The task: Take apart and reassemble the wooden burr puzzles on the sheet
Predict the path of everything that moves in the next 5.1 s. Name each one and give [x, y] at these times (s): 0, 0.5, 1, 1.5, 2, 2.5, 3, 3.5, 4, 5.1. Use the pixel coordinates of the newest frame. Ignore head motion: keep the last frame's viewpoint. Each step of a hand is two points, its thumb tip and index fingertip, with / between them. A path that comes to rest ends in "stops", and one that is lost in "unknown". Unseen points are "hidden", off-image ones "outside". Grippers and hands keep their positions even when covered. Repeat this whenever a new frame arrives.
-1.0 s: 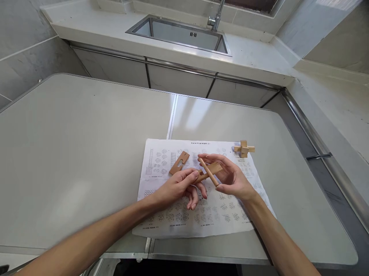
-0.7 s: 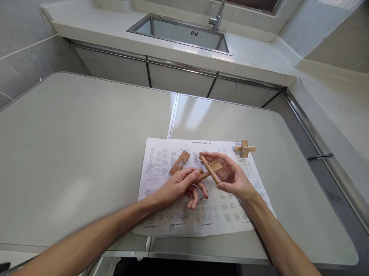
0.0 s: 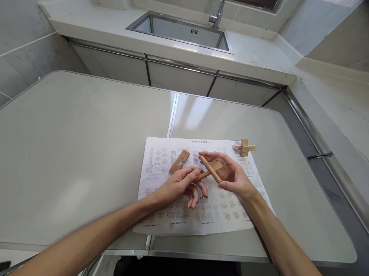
crossed wooden puzzle pieces: [210, 169] [210, 170] [209, 167] [184, 142] [192, 148] [198, 155] [201, 172] [199, 176] [198, 179] [199, 184]
slotted wooden puzzle piece: [180, 162] [180, 162] [180, 162] [180, 162] [190, 175] [196, 170] [204, 162] [221, 157] [214, 168] [216, 180]
left hand: [203, 171]/[202, 181] [203, 170]/[201, 181] [201, 167]/[202, 177] [177, 145]/[183, 151] [186, 151]/[189, 158] [192, 158]/[194, 162] [196, 164]/[196, 171] [194, 161]/[195, 175] [195, 162]/[195, 177] [198, 166]/[199, 179]
right hand: [217, 185]/[209, 156] [216, 186]/[209, 157] [232, 172]/[211, 151] [213, 168]/[206, 156] [197, 178]/[192, 165] [199, 174]/[197, 167] [209, 164]/[205, 165] [223, 156]/[216, 157] [220, 163]/[211, 163] [220, 168]/[212, 168]

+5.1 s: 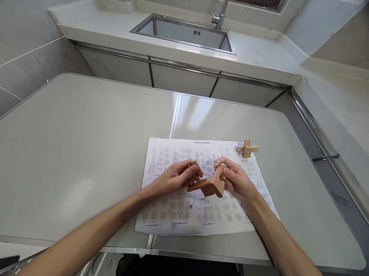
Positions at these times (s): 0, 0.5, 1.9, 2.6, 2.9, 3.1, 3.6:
crossed wooden puzzle pieces: [201, 184] [201, 184] [202, 177] [199, 178] [199, 178] [198, 177] [215, 151]
slotted wooden puzzle piece: [217, 181] [217, 178] [198, 174] [199, 176] [201, 176] [202, 176] [216, 152]
left hand: [200, 167]/[201, 180] [199, 165]/[200, 178] [200, 189]/[201, 156] [202, 194]/[204, 158] [209, 190]/[205, 161] [208, 186]/[204, 161] [199, 168]/[196, 152]
right hand: [222, 169]/[214, 169] [222, 169]/[214, 167] [208, 169]/[203, 167] [204, 170]/[199, 169] [205, 170]/[199, 169] [206, 170]/[201, 169] [221, 156]/[224, 158]

